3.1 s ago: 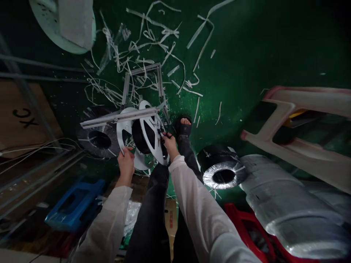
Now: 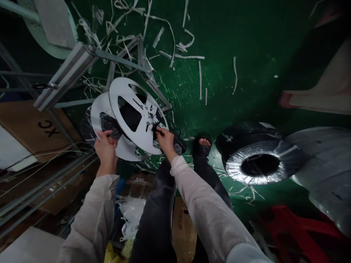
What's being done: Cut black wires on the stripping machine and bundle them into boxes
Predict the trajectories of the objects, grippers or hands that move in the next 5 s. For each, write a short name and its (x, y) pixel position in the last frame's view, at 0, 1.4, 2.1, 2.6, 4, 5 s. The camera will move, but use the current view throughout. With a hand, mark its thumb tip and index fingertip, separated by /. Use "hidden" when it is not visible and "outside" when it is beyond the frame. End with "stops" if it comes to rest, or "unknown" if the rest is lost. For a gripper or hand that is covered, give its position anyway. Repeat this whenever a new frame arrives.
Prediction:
left hand: (97, 130)/(112, 133) (98, 125)/(110, 131) (100, 125)/(109, 131) (100, 125)/(109, 131) (100, 125)/(109, 131) (101, 118)/(106, 127)
right hand: (157, 132)/(154, 128) (165, 131)/(163, 121) (174, 135)/(174, 135) (160, 145)/(163, 148) (154, 126)/(157, 124) (161, 130)/(157, 119)

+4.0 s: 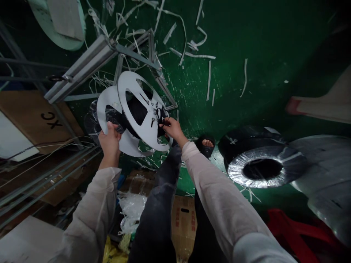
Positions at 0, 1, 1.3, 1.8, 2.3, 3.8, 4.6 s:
left hand: (109, 121)/(117, 128) (110, 114)/(114, 123) (111, 113)/(114, 121) (113, 115)/(115, 123) (115, 119)/(116, 126) (116, 121)/(115, 126) (119, 125)/(117, 130)
right hand: (161, 125)/(163, 122) (168, 129)/(164, 118) (159, 120)/(161, 115) (158, 122)/(159, 112) (164, 128)/(162, 122) (162, 127)/(162, 126) (160, 125)/(161, 119)

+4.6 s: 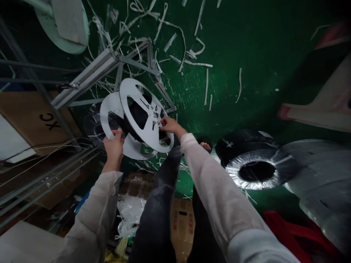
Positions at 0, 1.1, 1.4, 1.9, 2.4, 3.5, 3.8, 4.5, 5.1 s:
white spool of black wire: (137, 120) (137, 121) (135, 119) (135, 118) (135, 118) (135, 115) (132, 113) (132, 118) (125, 121)
left hand: (119, 127)/(118, 132) (120, 129)/(119, 133) (118, 127)/(117, 131) (119, 126)/(118, 131) (119, 126)/(116, 130) (115, 118)/(115, 124) (114, 117)/(112, 121) (114, 117)/(118, 121) (112, 125)/(124, 128)
right hand: (159, 127)/(160, 122) (162, 129)/(162, 125) (164, 129)/(163, 127) (162, 122)/(161, 119) (166, 130)/(163, 125) (165, 128)/(165, 128) (162, 127)/(159, 121) (159, 123)/(155, 117) (129, 116)/(137, 123)

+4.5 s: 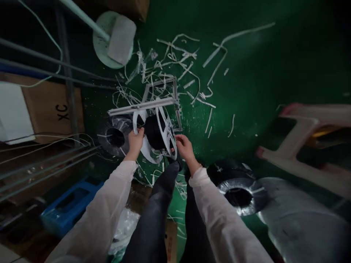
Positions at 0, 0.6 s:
left hand: (143, 129)/(143, 132) (142, 135)/(148, 139)
right hand: (176, 141)/(172, 136) (159, 132)/(162, 138)

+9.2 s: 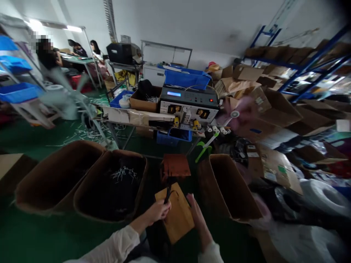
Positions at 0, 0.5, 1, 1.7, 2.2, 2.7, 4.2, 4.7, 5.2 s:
bunch of cut black wires: (167, 197) (182, 213) (183, 176) (175, 164) (180, 159) (176, 153) (172, 154) (164, 151) (185, 148)
left hand: (172, 199)/(168, 206) (187, 221)/(186, 225) (152, 144)/(149, 141) unknown
right hand: (192, 199)/(186, 200) (182, 197)/(180, 201) (184, 163)/(184, 167) (176, 156)/(174, 160) (182, 157)/(177, 162) (174, 152)/(172, 158) unknown

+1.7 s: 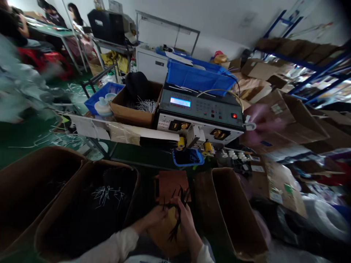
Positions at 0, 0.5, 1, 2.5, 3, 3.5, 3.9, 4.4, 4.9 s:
bunch of cut black wires: (177, 212) (183, 197) (179, 195) (174, 214) (162, 214) (196, 202) (180, 207) (170, 206) (203, 208)
right hand: (178, 198)/(176, 199) (186, 198)/(179, 199) (177, 195)/(173, 201) unknown

